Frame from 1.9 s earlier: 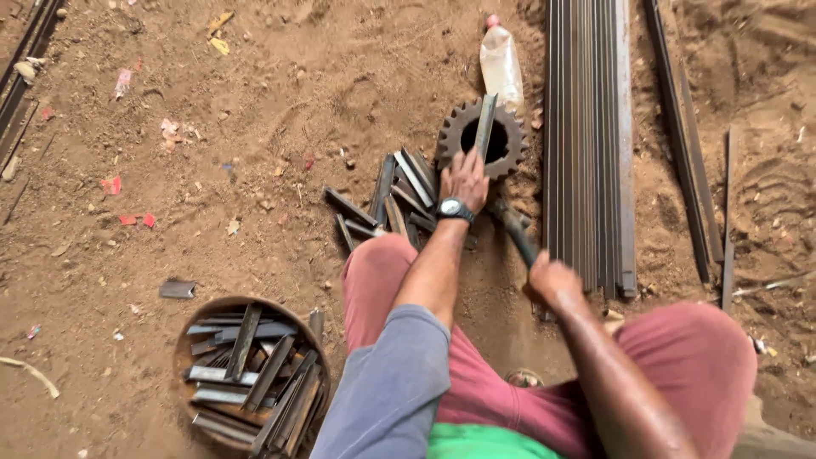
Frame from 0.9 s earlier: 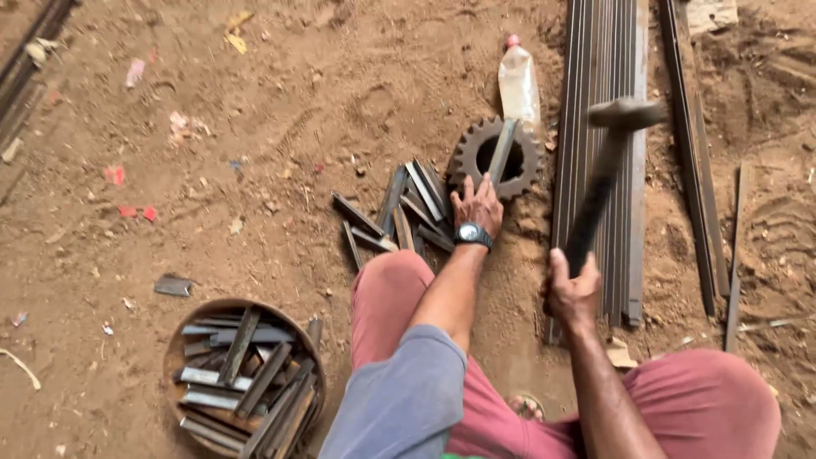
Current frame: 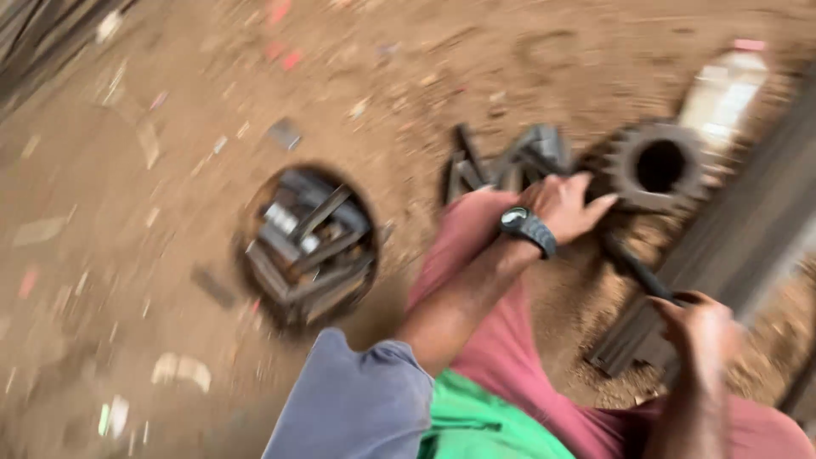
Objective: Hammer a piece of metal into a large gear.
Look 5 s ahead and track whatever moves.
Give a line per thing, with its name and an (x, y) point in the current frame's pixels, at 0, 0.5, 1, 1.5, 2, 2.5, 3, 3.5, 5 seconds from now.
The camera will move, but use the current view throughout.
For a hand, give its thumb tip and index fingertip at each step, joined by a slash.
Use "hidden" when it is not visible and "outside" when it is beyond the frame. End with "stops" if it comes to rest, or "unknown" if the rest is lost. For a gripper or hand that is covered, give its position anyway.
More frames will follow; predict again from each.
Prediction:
hammer: (636, 270) (688, 279) (695, 288) (690, 277) (701, 295) (691, 305) (698, 309) (694, 311) (688, 315)
short angle iron piece: (652, 139) (583, 162) stops
short angle iron piece: hidden hidden hidden (461, 131) (753, 137) (740, 194) (729, 195) (760, 190) (760, 184)
left hand: (603, 199)/(574, 185) (367, 217)/(369, 215) (400, 209)/(399, 208) (473, 139)/(468, 121) (725, 162)/(729, 160) (696, 220)/(690, 186) (690, 211)/(704, 197) (749, 209)/(742, 218) (753, 188)/(785, 211)
right hand: (657, 300)/(681, 292) (710, 300)/(721, 310) (713, 311)/(722, 318) (716, 311)/(715, 305) (707, 317)/(723, 316) (703, 342)/(715, 339) (705, 341)/(720, 340) (706, 346)/(721, 343) (703, 349)/(715, 347)

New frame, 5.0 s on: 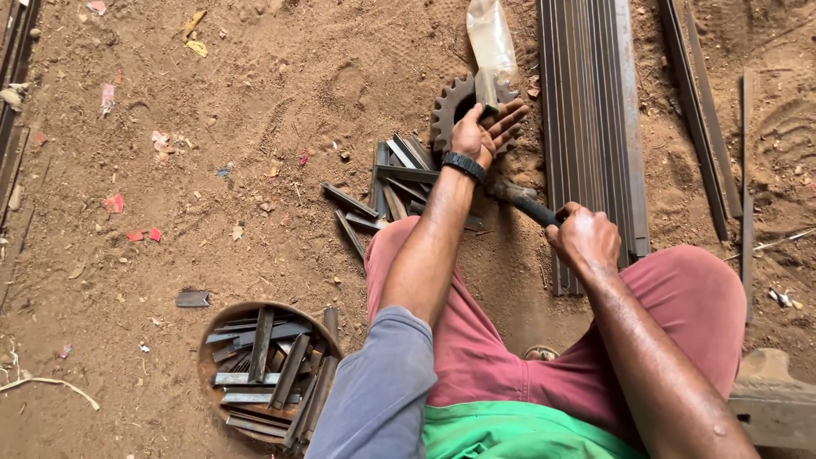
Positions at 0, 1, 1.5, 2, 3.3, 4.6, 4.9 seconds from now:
hammer: (532, 209) (523, 222) (524, 199) (525, 179) hidden (554, 199) (544, 224)
short angle iron piece: (486, 93) (410, 160) stops
left hand: (474, 103)/(506, 99) (295, 314)/(290, 326) (328, 361)/(307, 358) (317, 360)/(314, 358) unknown

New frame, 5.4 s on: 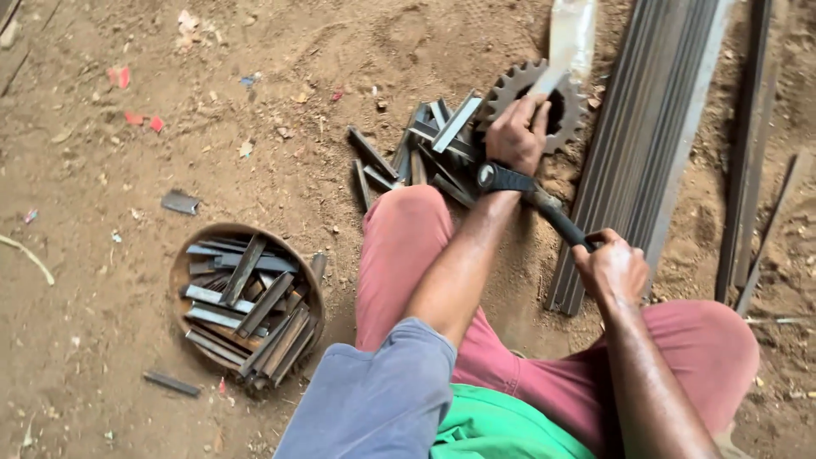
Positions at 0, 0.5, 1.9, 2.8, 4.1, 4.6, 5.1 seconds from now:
short angle iron piece: (548, 80) (546, 89) (545, 94) (551, 95) (447, 118) stops
left hand: (545, 106)/(539, 98) (562, 112)/(553, 93) (562, 113)/(547, 99) (558, 114)/(541, 108) (263, 327)/(257, 319) (276, 324)/(274, 318) (264, 279)/(258, 274)

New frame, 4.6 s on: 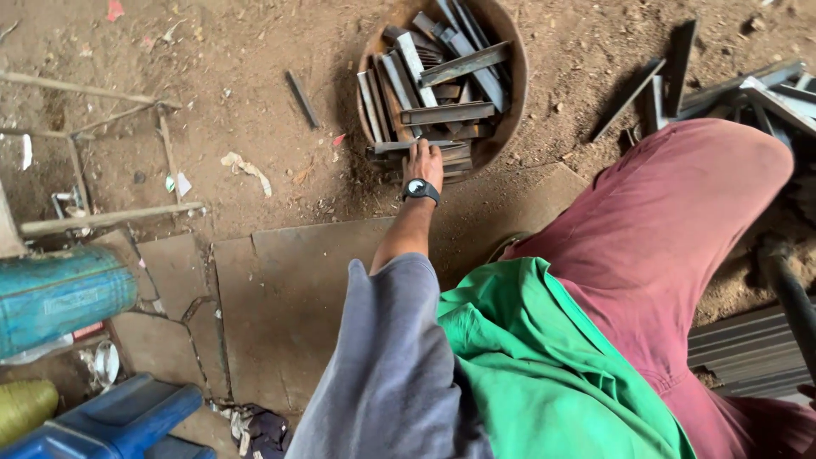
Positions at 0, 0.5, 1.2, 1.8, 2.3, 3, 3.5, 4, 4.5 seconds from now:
hammer: hidden (795, 334) outside outside outside outside outside outside outside
short angle iron piece: hidden (508, 97) outside outside outside outside outside outside outside
left hand: (432, 158)/(432, 150) (515, 120)/(516, 109) outside outside outside outside outside outside outside

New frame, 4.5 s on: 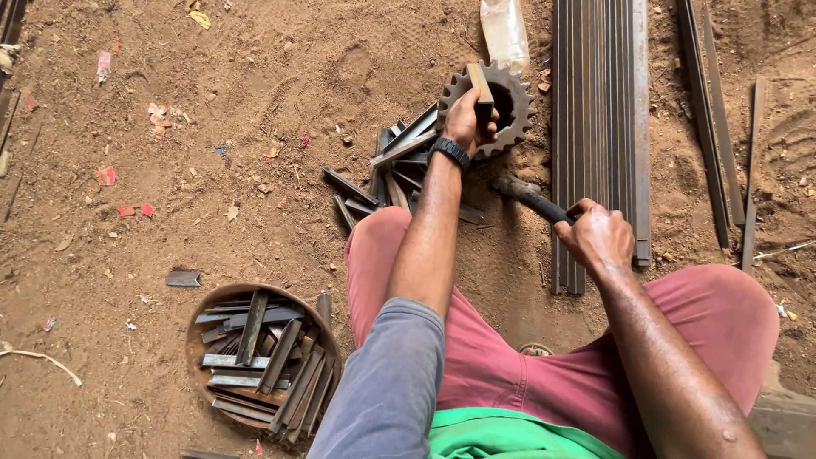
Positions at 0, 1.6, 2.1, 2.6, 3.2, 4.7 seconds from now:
hammer: (538, 204) (544, 221) (546, 201) (548, 186) (530, 191) (534, 185)
short angle iron piece: (481, 89) (395, 165) stops
short angle iron piece: hidden hidden hidden (266, 331) (421, 50) (512, 79)
left hand: (473, 86)/(490, 94) (300, 300)/(289, 303) (308, 373)/(292, 371) (273, 340)/(262, 337) (416, 86)/(412, 85) (516, 115)/(489, 102)
right hand: (567, 224)/(576, 215) (571, 238)/(592, 222) unknown

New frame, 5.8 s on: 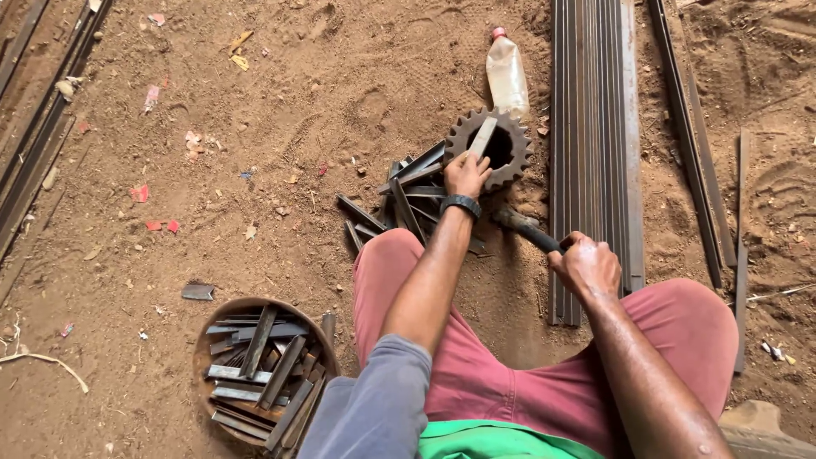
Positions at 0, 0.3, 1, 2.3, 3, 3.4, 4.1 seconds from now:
hammer: (535, 236) (535, 233) (534, 236) (635, 150) (553, 180) (522, 226) (537, 218)
short angle iron piece: (481, 140) (494, 133) (495, 136) (476, 123) (484, 113) (484, 100) (487, 115)
left hand: (474, 152)/(478, 149) (496, 139)/(497, 138) (501, 140)/(499, 142) (476, 172)/(472, 150) (483, 143)/(478, 134) (485, 109)/(488, 108) (484, 160)/(481, 147)
right hand: (560, 252)/(568, 248) (562, 251)/(573, 247) (558, 253)/(569, 248) (557, 198)/(555, 193) (534, 208)/(534, 227) (518, 244)/(524, 260) (522, 242)/(527, 253)

